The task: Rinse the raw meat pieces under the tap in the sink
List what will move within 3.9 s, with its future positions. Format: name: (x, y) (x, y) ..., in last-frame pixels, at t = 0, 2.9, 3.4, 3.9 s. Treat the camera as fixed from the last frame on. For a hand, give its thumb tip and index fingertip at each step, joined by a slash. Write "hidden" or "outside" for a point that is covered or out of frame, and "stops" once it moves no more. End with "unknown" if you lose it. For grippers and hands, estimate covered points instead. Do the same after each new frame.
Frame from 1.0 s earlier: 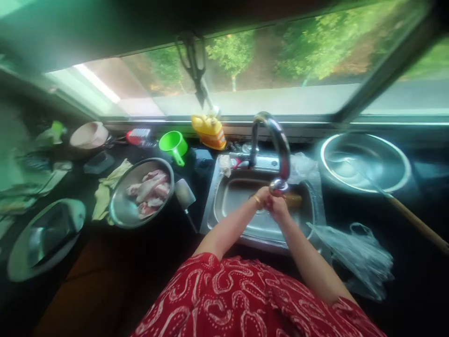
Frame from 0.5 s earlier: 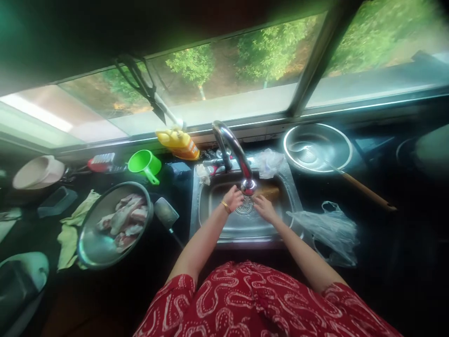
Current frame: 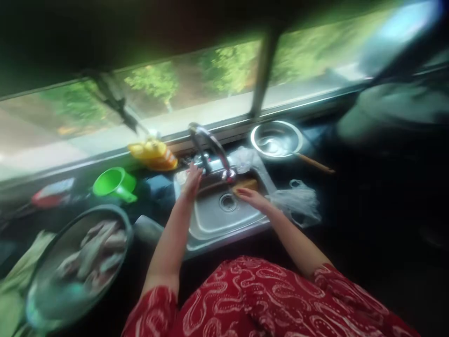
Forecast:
clear plastic bag: (297, 203) outside hidden hidden
right hand: (238, 197)/(234, 190) outside unknown

